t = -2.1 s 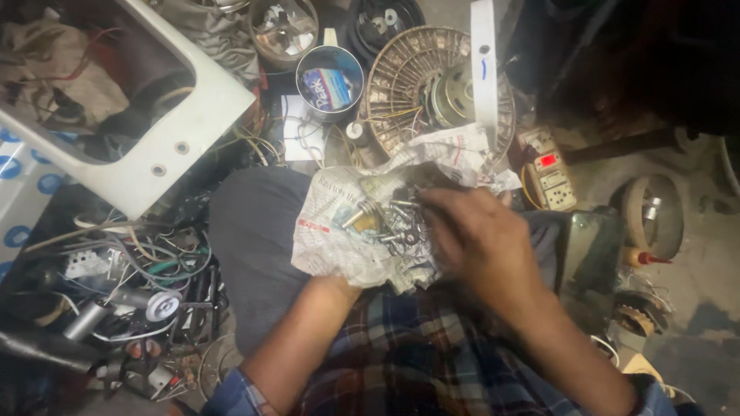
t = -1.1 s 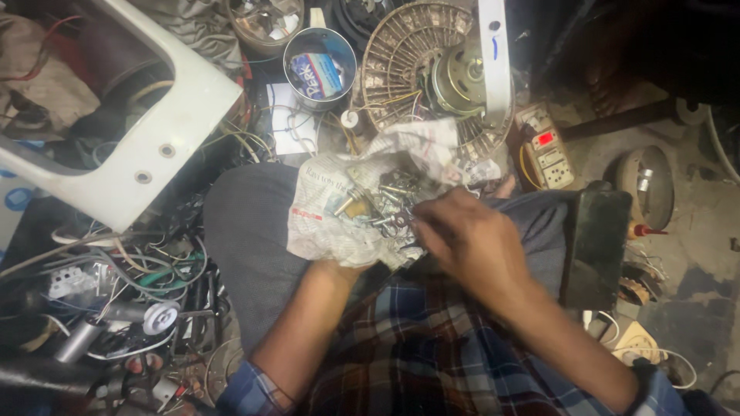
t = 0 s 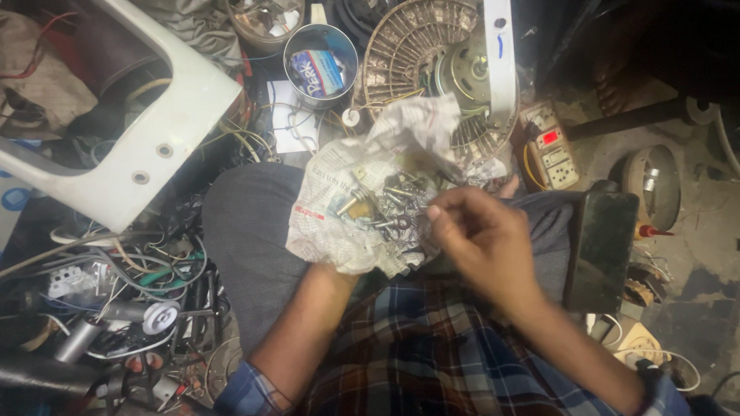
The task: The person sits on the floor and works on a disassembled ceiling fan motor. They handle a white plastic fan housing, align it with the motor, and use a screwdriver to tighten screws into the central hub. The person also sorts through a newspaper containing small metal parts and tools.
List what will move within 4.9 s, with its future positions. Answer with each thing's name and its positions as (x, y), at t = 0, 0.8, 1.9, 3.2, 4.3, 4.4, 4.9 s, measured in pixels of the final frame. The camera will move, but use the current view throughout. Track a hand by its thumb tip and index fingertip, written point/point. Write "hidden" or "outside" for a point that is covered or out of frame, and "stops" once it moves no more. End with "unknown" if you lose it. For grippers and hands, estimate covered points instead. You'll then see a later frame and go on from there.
right hand: (433, 215)/(432, 210) (406, 275)/(388, 243) (397, 290)/(379, 258) (440, 240)/(437, 220) (440, 226)/(443, 217) (442, 224)/(442, 206) (422, 227)/(435, 222)

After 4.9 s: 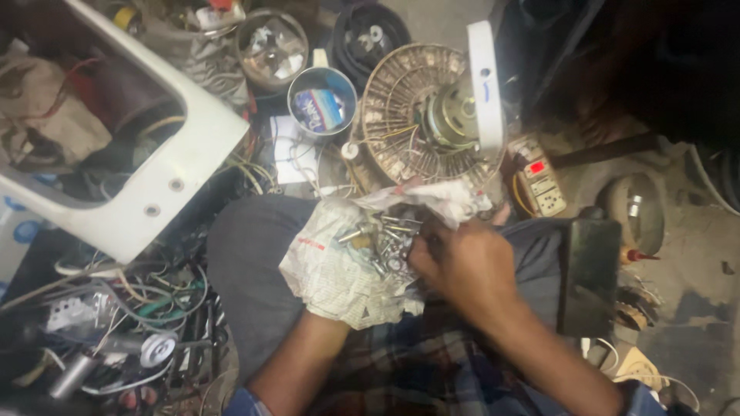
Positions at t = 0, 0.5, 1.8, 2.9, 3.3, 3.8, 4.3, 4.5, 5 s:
crumpled newspaper holding screws: hidden hidden (348, 247) (355, 273) (410, 297) (388, 312) (195, 314) (236, 381) hidden
right hand: (419, 244)/(431, 240) (443, 313)/(451, 310) (418, 265)/(404, 253) (407, 274)/(406, 247) (410, 303)/(407, 278) (426, 342)/(409, 301) (473, 231)/(468, 221) (467, 239)/(462, 223) (422, 244)/(444, 214)

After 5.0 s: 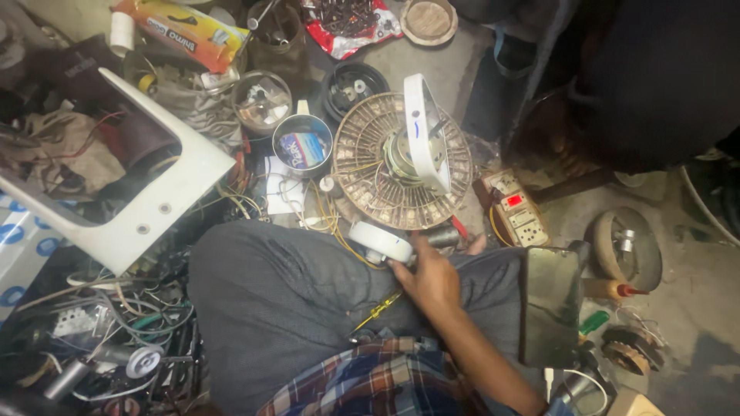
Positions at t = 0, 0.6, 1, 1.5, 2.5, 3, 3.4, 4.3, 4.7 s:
round white plastic motor housing: (380, 244) (432, 215) (536, 156) (501, 134) (493, 67) (448, 111) (435, 117) (544, 232) (433, 224)
left hand: (268, 308)/(267, 271) (291, 284)/(290, 259) (383, 155)/(371, 119) (426, 109)/(385, 81) (382, 146)/(376, 123) (382, 145)/(376, 122) (382, 145)/(377, 120) (390, 148)/(383, 128) (366, 145)/(346, 122)
right hand: (393, 262)/(413, 234) (466, 230)/(476, 208) (589, 157)/(552, 146) (557, 121)/(539, 107) (529, 69)/(506, 73) (480, 85)/(474, 92) (451, 87)/(454, 89) (547, 209)/(520, 199) (478, 213)/(474, 200)

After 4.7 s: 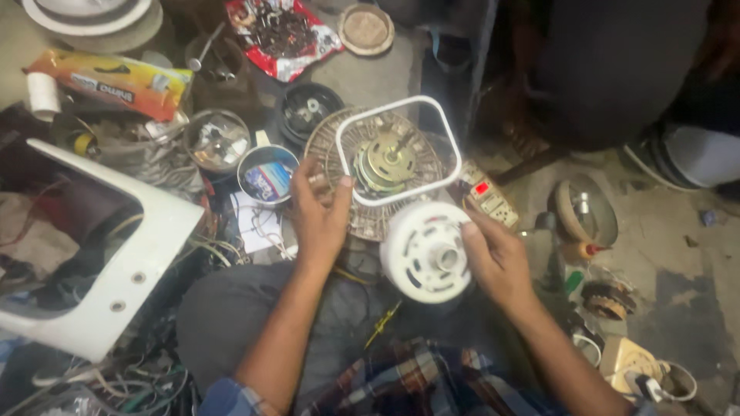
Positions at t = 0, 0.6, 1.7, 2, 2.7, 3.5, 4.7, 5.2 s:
round white plastic motor housing: (430, 252) (358, 262) (315, 169) (325, 175) (362, 186) (361, 189) (350, 188) (355, 190)
white square bracket with metal ring plate: (399, 150) (402, 155) (426, 148) (436, 133) (377, 186) (372, 191) (384, 186) (505, 150)
left hand: (345, 184)/(318, 162) (342, 262)/(325, 234) (296, 189)/(280, 167) (298, 191)/(292, 171) (336, 211)/(337, 176) (315, 200)/(337, 180) (311, 201)/(322, 178) (302, 195)/(319, 179)
right hand: (469, 230)/(461, 216) (474, 175)/(469, 183) (441, 185)/(417, 193) (447, 172)/(421, 178) (396, 226)/(375, 234) (391, 230)/(379, 246) (405, 230)/(387, 241) (493, 212)/(460, 215)

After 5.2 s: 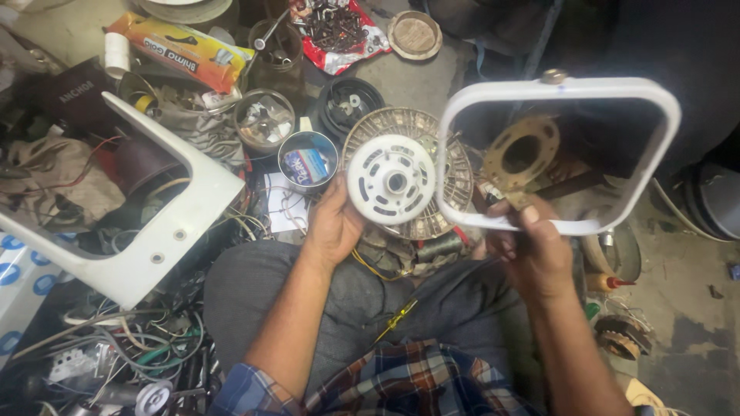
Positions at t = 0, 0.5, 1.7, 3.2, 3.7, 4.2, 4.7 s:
round white plastic motor housing: (391, 180) (392, 182) (384, 200) (369, 173) (366, 181) (362, 179) (397, 201)
white square bracket with metal ring plate: (553, 155) (480, 161) (467, 164) (592, 165) (617, 172) (499, 178) (498, 191)
left hand: (340, 177)/(358, 164) (340, 173)/(364, 164) (340, 171)/(369, 167) (333, 192)/(339, 152) (334, 186)/(335, 157) (336, 193)/(335, 159) (369, 212)/(357, 169)
right hand: (534, 213)/(497, 213) (488, 215)/(462, 220) (482, 217)/(459, 221) (575, 220)/(547, 217) (600, 224)/(569, 226) (509, 226)/(484, 233) (503, 219)/(514, 205)

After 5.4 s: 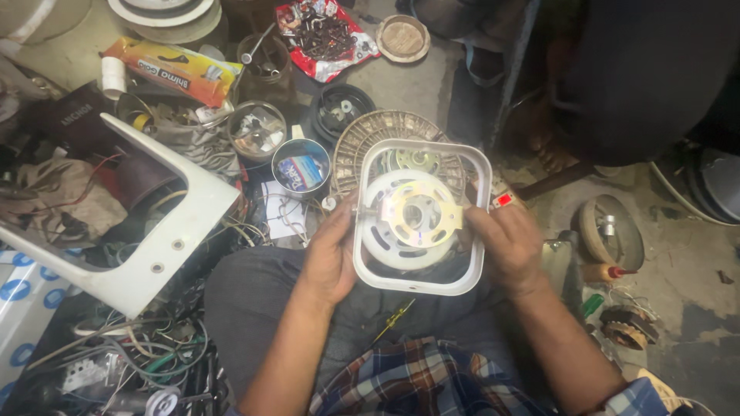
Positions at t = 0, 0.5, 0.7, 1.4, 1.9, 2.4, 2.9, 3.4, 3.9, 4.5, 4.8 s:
round white plastic motor housing: (407, 221) (400, 216) (394, 213) (399, 229) (314, 209) (279, 175) (396, 225) (394, 229) (396, 234) stops
white square bracket with metal ring plate: (422, 217) (407, 230) (401, 226) (404, 228) (413, 217) (434, 203) (399, 222) (398, 228) (398, 236) (404, 235) (407, 233)
left hand: (347, 209)/(368, 185) (368, 220)/(370, 185) (362, 218)/(361, 184) (326, 206)/(365, 192) (275, 211)/(273, 186) (288, 225)/(258, 196) (349, 241)/(352, 217) (349, 242)/(351, 217) (348, 244)/(352, 219) (354, 248)/(356, 219) (341, 236)/(360, 214)
right hand: (462, 227)/(470, 209) (458, 227)/(460, 195) (475, 214)/(469, 195) (462, 226)/(453, 202) (474, 220)/(465, 198) (492, 214)/(489, 186) (462, 225)/(456, 200) (448, 234)/(441, 209) (431, 249)/(427, 227) (434, 251)/(427, 234) (438, 247)/(428, 233)

